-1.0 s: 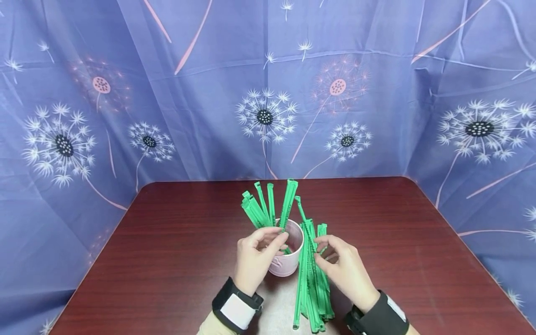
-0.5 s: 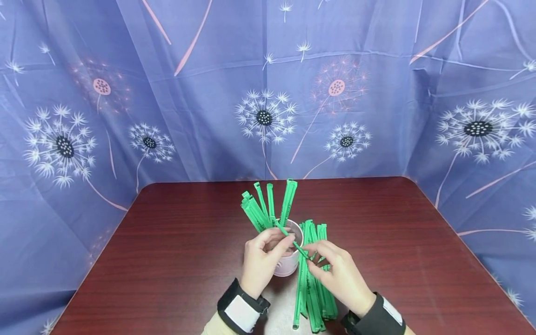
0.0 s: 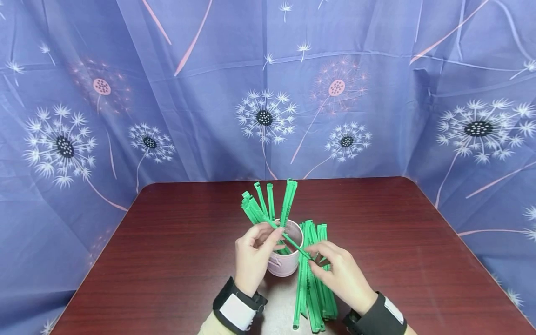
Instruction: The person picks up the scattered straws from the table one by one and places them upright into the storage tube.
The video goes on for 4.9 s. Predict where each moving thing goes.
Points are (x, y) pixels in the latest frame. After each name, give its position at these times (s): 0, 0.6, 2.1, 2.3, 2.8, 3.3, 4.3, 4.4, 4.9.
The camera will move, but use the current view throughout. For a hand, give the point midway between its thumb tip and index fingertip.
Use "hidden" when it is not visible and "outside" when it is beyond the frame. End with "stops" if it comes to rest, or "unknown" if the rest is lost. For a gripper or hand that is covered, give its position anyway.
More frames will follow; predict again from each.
green wrapped straw: (289, 239) (254, 221) hidden hidden hidden hidden hidden hidden hidden
green wrapped straw: hidden (328, 271) (324, 246) (319, 239) (303, 237) (286, 239) (270, 231) (271, 232) hidden
green wrapped straw: hidden hidden hidden hidden hidden hidden (337, 271) (336, 271) (328, 258)
left hand: (283, 228) (246, 212) (273, 229) (268, 229) (288, 231) (285, 230) (272, 229) (275, 231) (269, 233)
right hand: (310, 257) (325, 265) (327, 246) (325, 243) (311, 248) (304, 258) (338, 275) (338, 276) (331, 258)

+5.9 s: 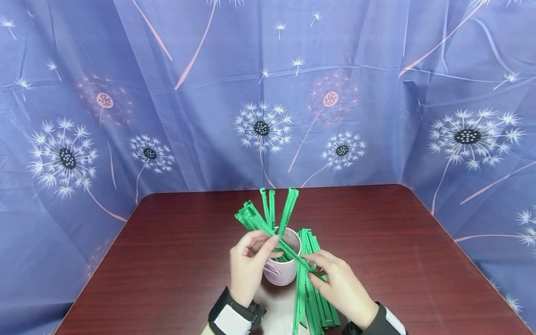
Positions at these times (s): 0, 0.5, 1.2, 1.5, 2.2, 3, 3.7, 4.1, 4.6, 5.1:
green wrapped straw: (281, 243) (251, 231) (266, 237) hidden hidden hidden hidden hidden hidden hidden
green wrapped straw: hidden (331, 280) (335, 282) (334, 282) (325, 259) (289, 247) (279, 247) (257, 235) (254, 235) (264, 238)
left hand: (277, 237) (240, 226) (265, 237) (266, 238) (269, 243) (284, 243) (272, 237) (244, 226) (244, 224) (262, 234)
right hand: (307, 265) (327, 274) (334, 276) (334, 277) (327, 258) (306, 264) (307, 268) (317, 266) (328, 278) (331, 284)

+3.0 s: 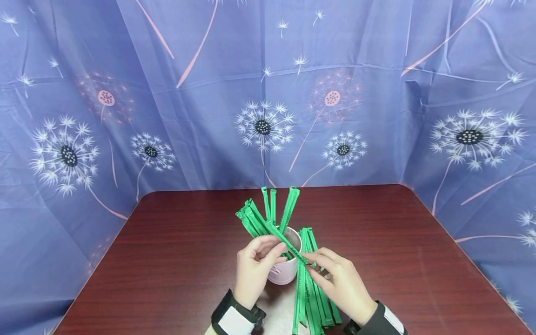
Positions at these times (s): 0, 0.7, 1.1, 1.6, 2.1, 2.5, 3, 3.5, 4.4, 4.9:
green wrapped straw: (290, 247) (280, 246) (258, 234) (255, 234) (265, 238) hidden hidden hidden hidden hidden
green wrapped straw: hidden hidden (324, 275) (326, 275) (329, 279) (328, 275) (313, 248) (305, 242) (260, 235) (254, 234)
left hand: (285, 242) (273, 236) (245, 224) (245, 223) (263, 233) (265, 237) (281, 241) (287, 239) (252, 227) (253, 227)
right hand: (306, 264) (307, 267) (317, 266) (329, 277) (331, 284) (330, 279) (318, 260) (313, 257) (315, 266) (320, 277)

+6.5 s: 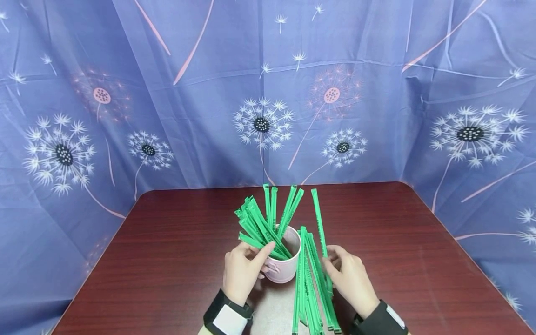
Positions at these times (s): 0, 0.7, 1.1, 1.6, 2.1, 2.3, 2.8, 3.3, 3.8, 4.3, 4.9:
green wrapped straw: (323, 244) (283, 249) (281, 248) (262, 237) (246, 229) (254, 235) (264, 239) (265, 240) hidden hidden hidden
green wrapped straw: hidden hidden hidden hidden hidden (322, 281) (323, 281) (323, 281) (325, 263) (302, 247) (276, 247)
left hand: (273, 249) (283, 245) (281, 245) (257, 232) (244, 228) (252, 232) (265, 239) (268, 244) (274, 248) (286, 245) (284, 243)
right hand: (325, 255) (304, 270) (303, 271) (308, 269) (318, 275) (321, 277) (324, 279) (324, 279) (326, 260) (309, 260) (301, 269)

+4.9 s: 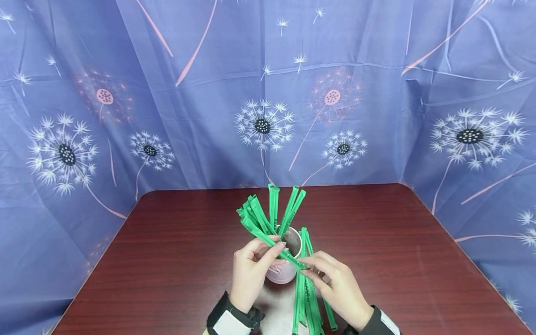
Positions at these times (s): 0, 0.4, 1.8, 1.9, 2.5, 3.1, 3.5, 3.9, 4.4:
green wrapped straw: (277, 248) (274, 247) (266, 246) (266, 246) hidden hidden hidden hidden hidden
green wrapped straw: hidden hidden (323, 288) (323, 288) (323, 250) (290, 247) (281, 248) (248, 231) (250, 233)
left hand: (285, 243) (265, 234) (271, 238) (271, 238) (282, 251) (289, 243) (283, 245) (243, 223) (246, 229)
right hand: (302, 269) (308, 268) (324, 286) (324, 285) (326, 260) (305, 268) (303, 271) (308, 275) (316, 286)

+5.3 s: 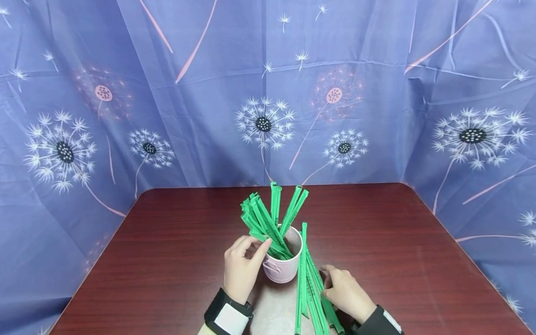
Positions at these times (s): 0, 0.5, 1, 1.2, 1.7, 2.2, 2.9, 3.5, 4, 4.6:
green wrapped straw: (323, 290) (327, 279) (325, 253) (326, 244) (312, 242) (300, 246) (266, 230) (265, 230) (269, 234) hidden
green wrapped straw: (301, 278) (304, 270) (309, 257) (310, 258) (303, 271) stops
left hand: (271, 243) (277, 247) (301, 258) (312, 262) (314, 251) (301, 243) (257, 224) (264, 230) (271, 236) (269, 238)
right hand: (325, 281) (329, 269) (329, 254) (328, 248) (317, 255) (310, 264) (314, 265) (323, 271) (326, 275) (329, 273)

